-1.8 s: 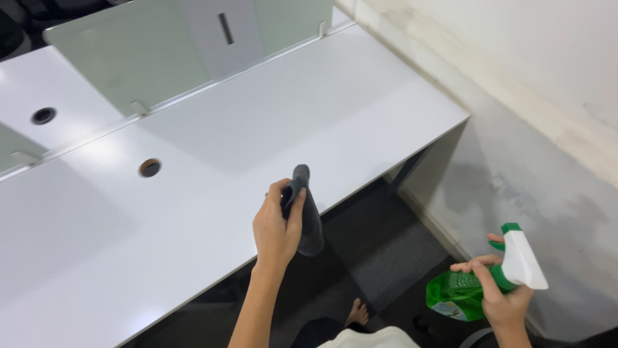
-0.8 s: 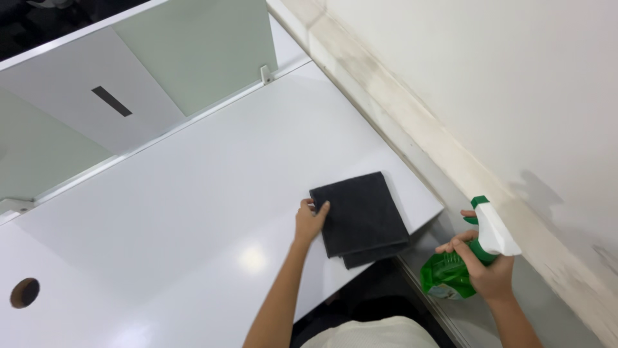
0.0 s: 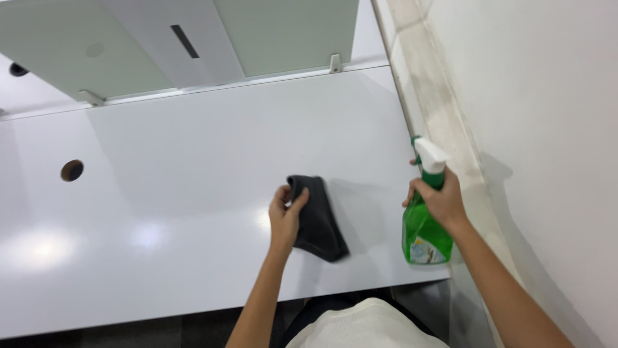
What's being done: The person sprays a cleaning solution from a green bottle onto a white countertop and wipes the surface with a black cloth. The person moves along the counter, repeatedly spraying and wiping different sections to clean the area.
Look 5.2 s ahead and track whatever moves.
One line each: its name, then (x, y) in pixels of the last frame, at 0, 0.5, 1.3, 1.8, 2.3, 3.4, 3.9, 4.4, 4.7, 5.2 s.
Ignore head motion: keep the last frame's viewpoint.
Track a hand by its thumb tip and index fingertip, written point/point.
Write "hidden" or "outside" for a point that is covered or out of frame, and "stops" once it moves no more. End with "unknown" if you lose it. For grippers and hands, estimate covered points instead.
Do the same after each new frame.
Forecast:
black cloth: (317, 218) (274, 206) (315, 193) (364, 232) (341, 225) (332, 215) (332, 217) stops
green spray bottle: (428, 213) (427, 190) (453, 295) (455, 270) (456, 269) (440, 254) (439, 255) (439, 255) (438, 253) (436, 250)
left hand: (305, 191)/(302, 192) (256, 176)/(255, 179) (303, 160)/(299, 163) (362, 193)/(358, 193) (322, 228)/(303, 212) (317, 214)/(291, 212) (304, 209)/(296, 211) (312, 215)/(311, 215) (317, 236)/(302, 236) (294, 238)/(286, 231)
right hand: (415, 183)/(413, 165) (413, 156)/(413, 150) (432, 257)/(432, 251) (441, 237)/(440, 226) (442, 237)/(441, 227) (423, 227)/(422, 212) stops

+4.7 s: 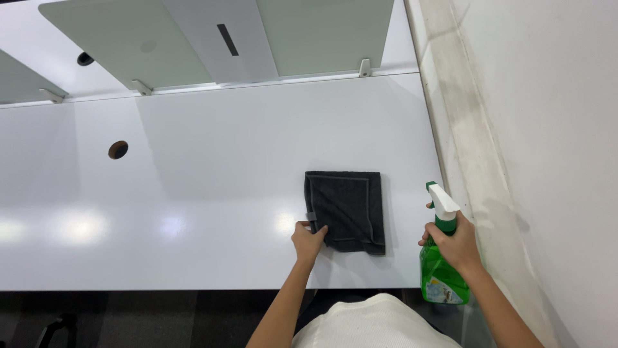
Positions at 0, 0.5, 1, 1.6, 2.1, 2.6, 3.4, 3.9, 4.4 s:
black cloth: (345, 212) (345, 213) (342, 207) (346, 209) (330, 199) (324, 189) (349, 140) (345, 108) (351, 139)
green spray bottle: (443, 252) (442, 250) (441, 250) (446, 249) (449, 242) (432, 203) (422, 95) (411, 90) (428, 83)
left hand: (326, 228)/(310, 227) (303, 227)/(296, 219) (363, 203)/(359, 201) (315, 233)/(304, 227) (361, 205)/(354, 183) (357, 193)/(351, 169) (380, 140)/(377, 120) (376, 102)/(373, 83) (378, 140)/(377, 120)
right hand: (430, 226)/(428, 208) (429, 225)/(429, 207) (428, 224)/(427, 207) (431, 225)/(431, 207) (439, 219)/(439, 201) (428, 184)/(430, 167) (422, 80)/(441, 64) (399, 83)/(421, 63) (427, 65)/(451, 46)

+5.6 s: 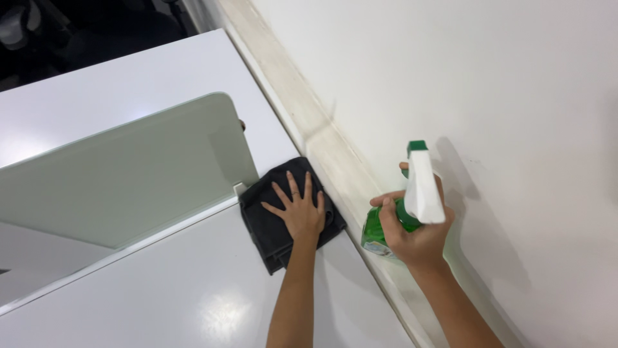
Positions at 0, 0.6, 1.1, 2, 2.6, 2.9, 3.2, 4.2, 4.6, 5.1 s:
black cloth: (291, 214) (322, 254) (375, 342) (344, 285) (313, 207) (310, 202) (331, 247) (401, 331) stops
green spray bottle: (401, 213) (427, 236) (443, 289) (432, 286) (429, 272) (431, 272) (446, 294) outside outside outside
left hand: (320, 193)/(307, 174) (354, 238)/(342, 215) (408, 325)/(395, 301) (376, 259)/(360, 237) (341, 184)/(327, 167) (342, 186)/(327, 168) (365, 229)/(347, 209) outside outside (290, 310)/(285, 299)
right hand: (388, 198)/(402, 169) (418, 208)/(430, 181) (435, 262)/(440, 234) (420, 261)/(423, 231) (414, 253)/(421, 220) (419, 255)/(425, 222) (433, 275)/(439, 244) outside/(309, 327) outside/(325, 346) outside/(382, 346)

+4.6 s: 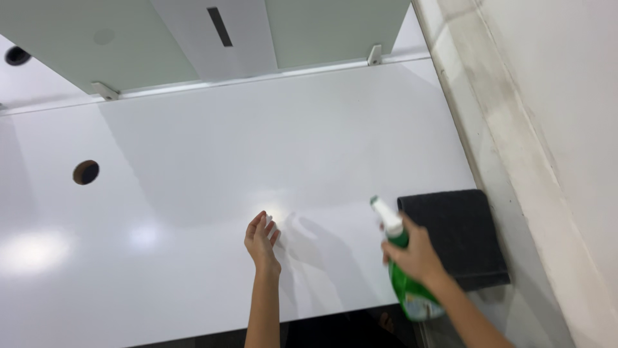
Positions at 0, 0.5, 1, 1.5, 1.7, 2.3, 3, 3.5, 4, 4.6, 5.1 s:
black cloth: (454, 240) (454, 240) (402, 197) (337, 245) (302, 254) (296, 218) (294, 138) (294, 114) (293, 212) (289, 143) (283, 111)
green spray bottle: (406, 263) (436, 300) (488, 266) (453, 285) (439, 287) (399, 212) (386, 178) (389, 173) (394, 197) (403, 194) (407, 190)
left hand: (263, 217)/(265, 213) (351, 195)/(347, 187) (420, 206)/(420, 184) (347, 252)/(352, 229) (318, 260)/(322, 235) (327, 211)/(317, 190) (324, 137)/(314, 118) (317, 118)/(312, 100) (319, 216)/(312, 192) (317, 141)/(307, 120) (303, 110)/(298, 92)
right hand: (385, 242)/(382, 228) (426, 277)/(427, 251) (479, 245)/(486, 217) (443, 265)/(446, 234) (427, 270)/(428, 239) (390, 197)/(391, 175) (375, 169)/(379, 146) (379, 164)/(384, 143) (386, 184)/(390, 164) (395, 180)/(398, 162) (399, 179)/(405, 155)

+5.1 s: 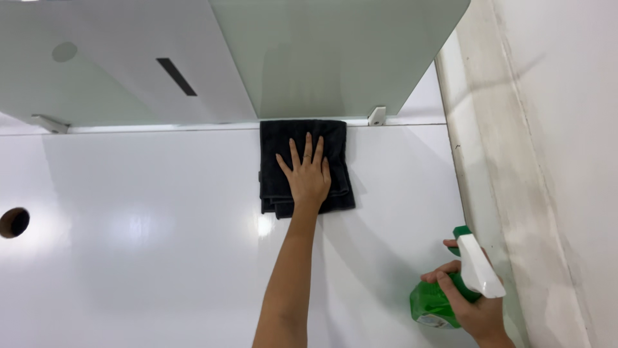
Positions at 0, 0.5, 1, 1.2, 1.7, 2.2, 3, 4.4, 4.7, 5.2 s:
black cloth: (305, 167) (299, 289) (306, 223) (304, 182) (308, 179) (323, 271) (365, 339) outside outside (272, 311)
green spray bottle: (451, 289) (451, 291) (455, 289) (454, 283) (451, 288) (451, 337) outside outside outside outside
left hand: (325, 159)/(321, 137) (323, 281)/(317, 254) (329, 211)/(322, 187) (326, 170)/(319, 147) (327, 173)/(323, 151) (344, 263)/(337, 238) (223, 333)/(204, 314) (361, 333)/(360, 304) (308, 339)/(304, 311) (299, 292)/(281, 260)
right hand: (440, 272)/(449, 243) (442, 274)/(450, 247) (446, 269)/(454, 247) (445, 264)/(456, 240) (443, 270)/(450, 249) (440, 313)/(450, 283) outside outside/(407, 328) outside/(370, 323) (370, 328)/(379, 301)

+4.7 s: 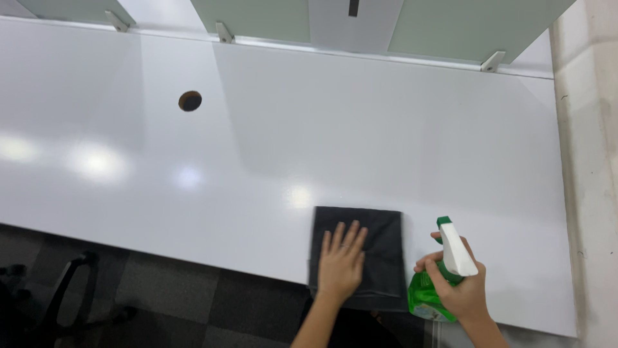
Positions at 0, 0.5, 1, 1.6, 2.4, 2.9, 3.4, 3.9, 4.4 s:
black cloth: (358, 258) (341, 213) (344, 162) (328, 224) (339, 174) (337, 117) (334, 89) (334, 163) (336, 122)
green spray bottle: (439, 280) (440, 254) (449, 253) (438, 287) (447, 239) (457, 214) (461, 210) (447, 209) (450, 205)
left hand: (362, 252)/(363, 227) (362, 210)/(350, 179) (354, 158)/(352, 138) (355, 233)/(338, 201) (368, 179)/(356, 150) (363, 119)/(353, 95) (355, 90)/(352, 71) (355, 169)/(353, 147) (359, 122)/(356, 103)
right hand: (429, 257)/(435, 234) (435, 237)/(448, 216) (446, 232)/(459, 216) (430, 267)/(438, 245) (445, 220)/(460, 202) (454, 198)/(464, 184) (459, 194)/(469, 183) (448, 190)/(453, 181) (447, 189)/(450, 183)

